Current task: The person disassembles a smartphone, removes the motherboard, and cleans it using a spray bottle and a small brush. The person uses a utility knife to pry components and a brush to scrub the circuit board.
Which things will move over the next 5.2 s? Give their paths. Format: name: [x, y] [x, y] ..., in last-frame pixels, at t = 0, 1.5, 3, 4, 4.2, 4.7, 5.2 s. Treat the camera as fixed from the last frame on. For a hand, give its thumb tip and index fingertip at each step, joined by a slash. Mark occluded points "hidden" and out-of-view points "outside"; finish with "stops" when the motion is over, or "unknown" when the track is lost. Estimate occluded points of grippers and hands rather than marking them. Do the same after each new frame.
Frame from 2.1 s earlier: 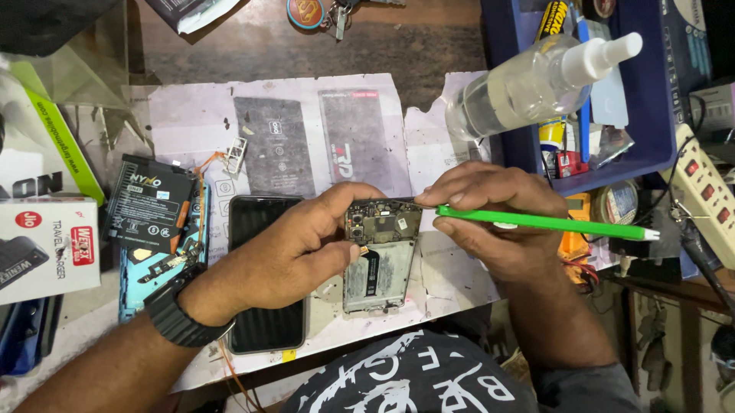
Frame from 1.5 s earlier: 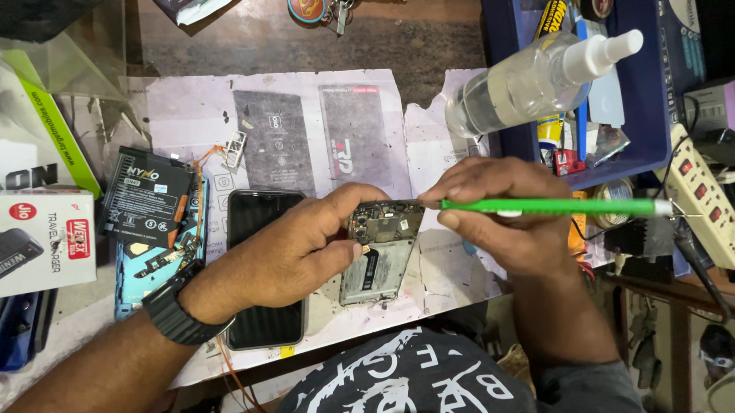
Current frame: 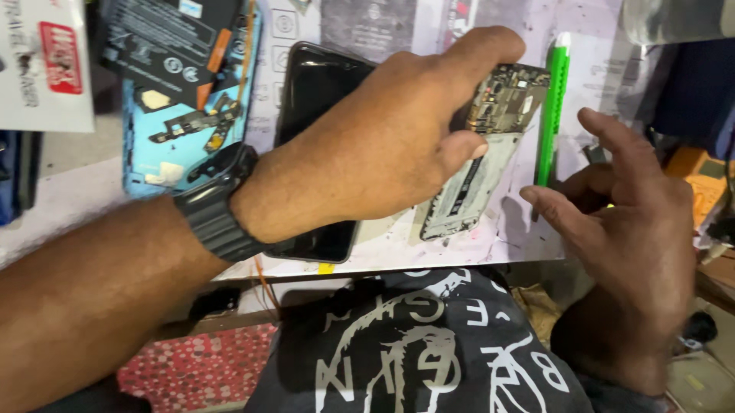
opened smartphone frame: [480, 155] [481, 148] [468, 136] [468, 141] [468, 142] [470, 145] [474, 142]
green utility knife: [552, 106] outside [601, 289] [560, 263] [558, 265] [562, 266] [569, 273]
phone motherboard: [508, 100] [532, 96] [522, 73] [524, 74] [527, 77] [533, 78] [533, 79]
left hand: [483, 140]/[516, 42] [463, 161]/[558, 89] [457, 142]/[552, 76] [468, 132]/[532, 68] [477, 130]/[542, 67] [485, 125]/[555, 33] [494, 123]/[546, 43]
right hand: [534, 197]/[590, 117] [629, 205]/[652, 175] [521, 190]/[563, 164] [502, 192]/[529, 181] [508, 194]/[525, 184] [511, 202]/[531, 192] [511, 206]/[538, 200]

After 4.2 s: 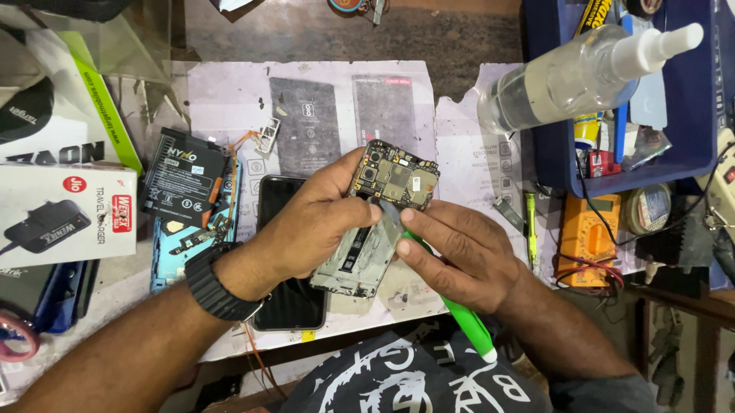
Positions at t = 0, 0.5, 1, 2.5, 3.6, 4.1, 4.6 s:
opened smartphone frame: [373, 221] [373, 223] [377, 221] [378, 212] [381, 213] [387, 213] [387, 217]
green utility knife: [447, 291] [449, 292] [456, 296] [457, 238] stops
phone motherboard: [396, 178] [397, 179] [401, 179] [397, 174] [404, 177] [409, 181] [415, 178]
left hand: [375, 213]/[404, 171] [378, 209]/[401, 154] [385, 207]/[402, 158] [384, 198]/[396, 149] [380, 213]/[405, 158] [390, 222]/[418, 165] [382, 245]/[421, 136]
right hand: [407, 250]/[402, 240] [414, 255]/[407, 245] [415, 258]/[412, 248] [405, 207]/[473, 139] [410, 195]/[467, 152] [410, 205]/[467, 157] [415, 206]/[478, 159]

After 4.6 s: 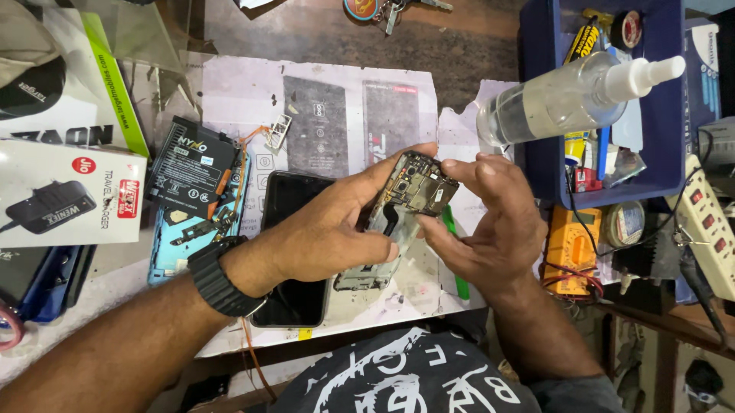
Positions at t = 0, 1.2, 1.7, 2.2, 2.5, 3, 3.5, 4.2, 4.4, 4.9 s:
opened smartphone frame: [393, 223] [386, 206] stops
green utility knife: [455, 247] [453, 239] [499, 270] [501, 276] [492, 249] [482, 225] [482, 216] [479, 219] [475, 210] [472, 207]
phone motherboard: [421, 186] [402, 170] [405, 170] [408, 172] [408, 169] [406, 166] stops
left hand: [387, 250]/[429, 146] [381, 199]/[411, 150] [385, 197]/[419, 161] [384, 200]/[418, 159] stops
right hand: [418, 213]/[485, 169] [446, 240]/[451, 216] [503, 268]/[501, 228] [445, 254]/[451, 224] [440, 231]/[449, 207] [447, 221]/[448, 191] [453, 215]/[444, 189] [451, 217]/[448, 189] [454, 209]/[447, 185] [457, 205]/[443, 184]

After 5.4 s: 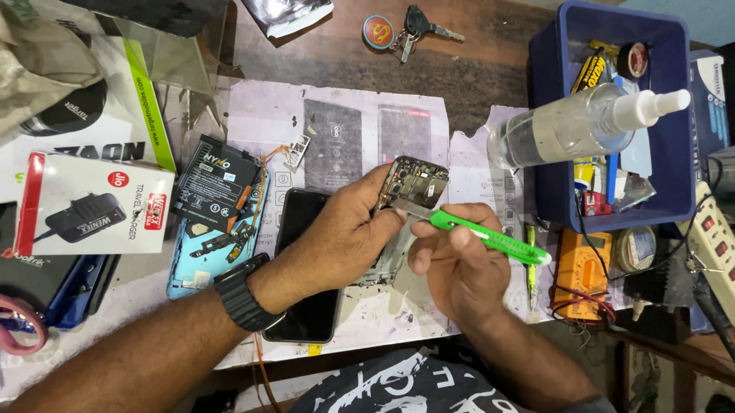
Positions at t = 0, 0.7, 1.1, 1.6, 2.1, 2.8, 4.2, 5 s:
green utility knife: [479, 234] [462, 292] [555, 300] [517, 283] [505, 288] [506, 286] [513, 281] [517, 282]
right hand: [466, 235]/[453, 212] [450, 270]/[447, 253] [485, 266]/[498, 245] [451, 252]/[461, 235] [448, 250]/[453, 238] [450, 255]/[452, 237] [449, 251]/[458, 237] [452, 253]/[461, 238]

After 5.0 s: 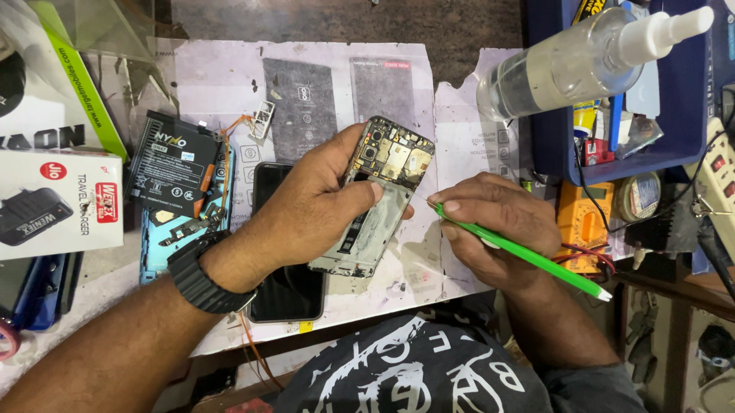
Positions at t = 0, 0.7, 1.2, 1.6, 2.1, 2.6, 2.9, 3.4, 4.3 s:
green utility knife: [514, 249] [514, 257] [524, 250] [524, 253] [521, 255] [518, 255] [520, 257] [481, 284] [496, 295]
left hand: [374, 189]/[399, 145] [379, 187]/[401, 152] [378, 187]/[404, 151] [380, 189]/[403, 150] [380, 195]/[408, 156] [381, 196]/[411, 158] [381, 197]/[409, 153] [378, 196]/[404, 151] [379, 192]/[408, 157]
right hand: [443, 220]/[452, 204] [445, 222]/[450, 208] [450, 224]/[458, 206] [446, 227]/[455, 207] [444, 228]/[451, 209] [442, 228]/[451, 209] [443, 231]/[446, 209] [427, 237]/[425, 220] [425, 256]/[445, 243]

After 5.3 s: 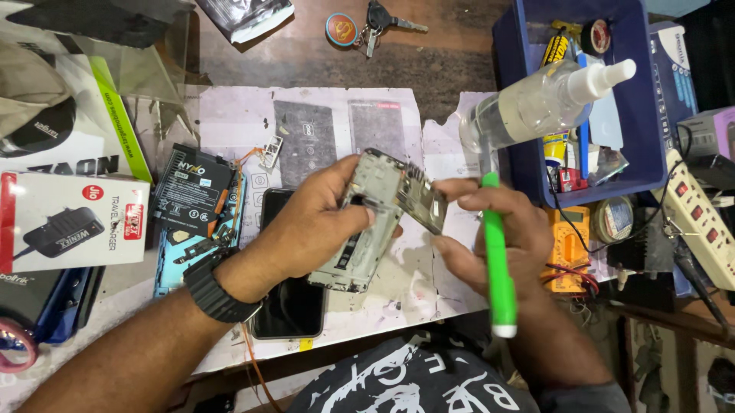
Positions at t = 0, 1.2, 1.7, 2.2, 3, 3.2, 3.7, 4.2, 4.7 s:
opened smartphone frame: [362, 220] [323, 170] [331, 190] [337, 194] [344, 196] [346, 196] [366, 220] [382, 219] [387, 209]
green utility knife: [497, 243] [505, 246] [454, 290] [451, 286] [448, 294] [454, 296] [479, 223] [487, 207] [465, 232]
phone motherboard: [421, 201] [432, 222] [394, 270] [395, 266] [394, 274] stops
left hand: [369, 215]/[395, 174] [317, 146]/[342, 118] [304, 139]/[348, 141] [308, 151]/[350, 155] [315, 160]/[353, 168] [323, 162]/[352, 170] [357, 206]/[383, 172] [366, 216]/[396, 174] [373, 212]/[393, 162]
right hand: [437, 238]/[466, 198] [469, 251]/[462, 219] [419, 293]/[431, 275] [418, 289]/[430, 271] [417, 296]/[426, 280] [418, 297]/[429, 278] [426, 213]/[447, 184] [429, 193]/[452, 172] [416, 203]/[440, 206]

